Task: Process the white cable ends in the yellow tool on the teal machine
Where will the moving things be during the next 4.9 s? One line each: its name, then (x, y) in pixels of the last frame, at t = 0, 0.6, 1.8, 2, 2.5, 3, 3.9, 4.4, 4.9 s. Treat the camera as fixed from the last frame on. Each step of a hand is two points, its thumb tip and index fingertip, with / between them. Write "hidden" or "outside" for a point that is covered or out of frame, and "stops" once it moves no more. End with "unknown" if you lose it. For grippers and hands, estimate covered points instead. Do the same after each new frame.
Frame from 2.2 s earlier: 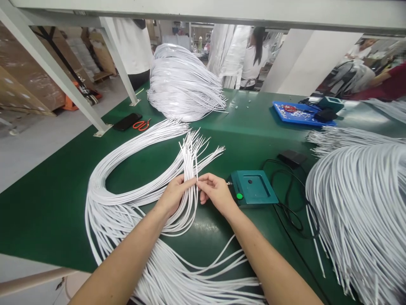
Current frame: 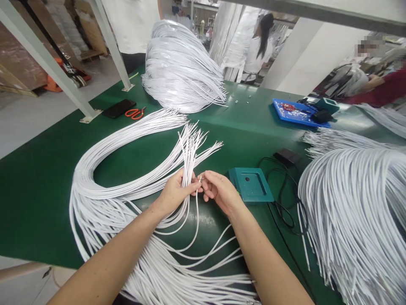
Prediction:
single white cable: (197, 213) (200, 215) (199, 217) (200, 218) (200, 217) (213, 214) (222, 238) stops
single white cable: hidden hidden hidden hidden hidden hidden (196, 216) (198, 218) (200, 223)
left hand: (201, 184)/(196, 179) (201, 184)/(201, 175) (201, 183)/(201, 177) (201, 184)/(201, 181) (200, 183)/(199, 177) (197, 179)/(197, 172) (196, 178)/(189, 175) (202, 187)/(196, 183) (205, 191)/(199, 187)
right hand: (206, 171)/(201, 179) (201, 177)/(200, 182) (214, 181)/(213, 181) (214, 181)/(213, 180) (224, 173)/(226, 163) (184, 243)/(191, 242) (196, 192)/(199, 198) (202, 178)/(201, 182) (204, 172)/(202, 184)

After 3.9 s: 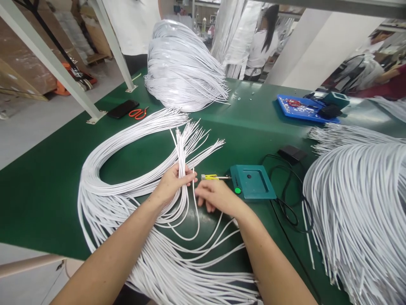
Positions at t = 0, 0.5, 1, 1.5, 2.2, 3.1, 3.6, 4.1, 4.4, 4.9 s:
bunch of white cables: (182, 174) (189, 178) (191, 182) (188, 178) (188, 178) (189, 179) (190, 180) stops
single white cable: (197, 212) (199, 214) (201, 219) (200, 215) (198, 213) (201, 216) stops
left hand: (197, 175)/(190, 172) (203, 183)/(197, 180) (206, 188)/(200, 184) (202, 183)/(198, 177) (200, 184)/(201, 168) (203, 184)/(203, 169) (203, 187)/(204, 176) (201, 184)/(200, 172) (202, 183)/(202, 172) (203, 185)/(202, 181)
right hand: (197, 188)/(200, 194) (203, 175)/(202, 179) (204, 169)/(203, 181) (205, 170)/(203, 177) (207, 172)/(204, 174) (201, 176)/(200, 177) (201, 176)/(204, 185) (211, 175)/(209, 172) (217, 179)/(216, 179) (223, 179)/(218, 182)

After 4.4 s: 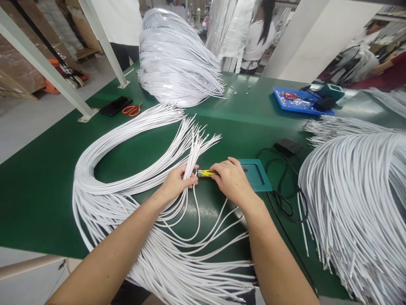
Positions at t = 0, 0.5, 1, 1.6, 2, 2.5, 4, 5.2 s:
single white cable: (198, 209) (199, 211) (199, 211) (201, 199) (216, 221) stops
single white cable: hidden hidden hidden hidden (194, 192) (195, 205) stops
left hand: (199, 178)/(198, 167) (199, 180)/(199, 176) (199, 180)/(199, 174) (195, 173)/(194, 164) (200, 181)/(199, 173) (199, 176)/(192, 175) (197, 176)/(193, 173) (198, 176)/(197, 166)
right hand: (214, 173)/(212, 174) (219, 173)/(215, 176) (226, 164)/(228, 153) (184, 230)/(191, 229) (204, 169)/(205, 175) (199, 167)/(197, 173) (201, 165)/(199, 172) (202, 168)/(198, 173)

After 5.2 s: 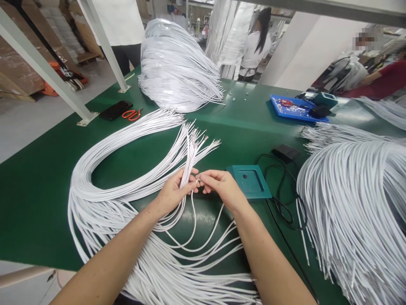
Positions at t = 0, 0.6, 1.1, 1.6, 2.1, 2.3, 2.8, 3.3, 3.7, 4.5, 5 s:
single white cable: (195, 215) (201, 218) (197, 215) (197, 218) (197, 218) (197, 218) (195, 212) (219, 239) stops
single white cable: hidden hidden hidden hidden hidden hidden hidden hidden (195, 198) (194, 217) (194, 218)
left hand: (197, 183)/(197, 172) (199, 186)/(202, 177) (198, 183)/(198, 173) (198, 184)/(198, 173) (200, 184)/(198, 175) (199, 184)/(197, 175) (195, 180)/(191, 167) (194, 178)/(194, 172) (194, 179)/(194, 176) (198, 185)/(192, 180) (199, 186)/(193, 182)
right hand: (202, 175)/(198, 180) (205, 181)/(202, 185) (203, 179)/(202, 182) (215, 180)/(212, 183) (218, 173)/(219, 168) (224, 170)/(226, 161) (182, 218)/(186, 219) (183, 225)/(192, 232) (193, 182)/(197, 191) (196, 177)/(198, 180) (201, 171)/(197, 180)

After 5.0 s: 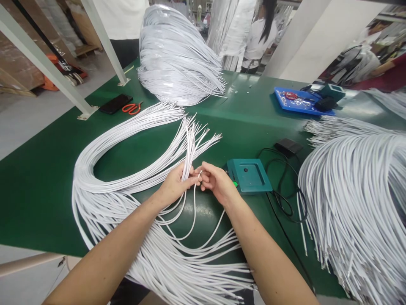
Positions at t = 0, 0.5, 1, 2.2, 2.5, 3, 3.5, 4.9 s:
single white cable: (195, 209) (195, 208) (194, 208) (197, 209) (197, 209) (197, 205) (216, 219) (216, 226)
left hand: (200, 178)/(194, 174) (198, 177)/(194, 173) (198, 176)/(199, 165) (199, 178)/(199, 172) (199, 179)/(199, 171) (197, 174)/(195, 163) (194, 166)/(195, 163) (203, 179)/(199, 174)
right hand: (202, 164)/(198, 173) (202, 165)/(200, 174) (199, 169)/(198, 175) (218, 172)/(215, 176) (224, 164)/(226, 155) (209, 172)/(207, 168) (176, 243)/(181, 238) (200, 167)/(203, 171)

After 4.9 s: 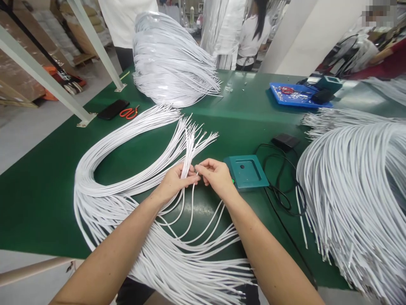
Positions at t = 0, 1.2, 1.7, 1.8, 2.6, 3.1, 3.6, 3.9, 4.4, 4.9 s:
bunch of white cables: (185, 172) (185, 174) (184, 173) (185, 172) (185, 173) (186, 174) (183, 172) (182, 169) (184, 171) (175, 167)
single white cable: (193, 208) (192, 208) (192, 208) (192, 208) (193, 207) (194, 207) (192, 205) (193, 199) (210, 225) (210, 225)
single white cable: hidden hidden hidden hidden hidden hidden hidden hidden (199, 170) (193, 204)
left hand: (199, 177)/(195, 172) (199, 179)/(194, 175) (196, 174)/(196, 162) (196, 174)/(197, 163) (198, 176)/(196, 166) (198, 179)/(196, 169) (195, 176)/(193, 166) (194, 173)/(192, 169) (195, 175)/(194, 172) (190, 168)/(183, 167)
right hand: (195, 166)/(199, 170) (197, 163)/(198, 173) (196, 164)/(195, 171) (196, 166)/(195, 172) (212, 172)/(211, 174) (211, 168)/(212, 167) (211, 164)/(211, 156) (183, 220)/(186, 218) (196, 169)/(199, 179) (189, 179)/(194, 185)

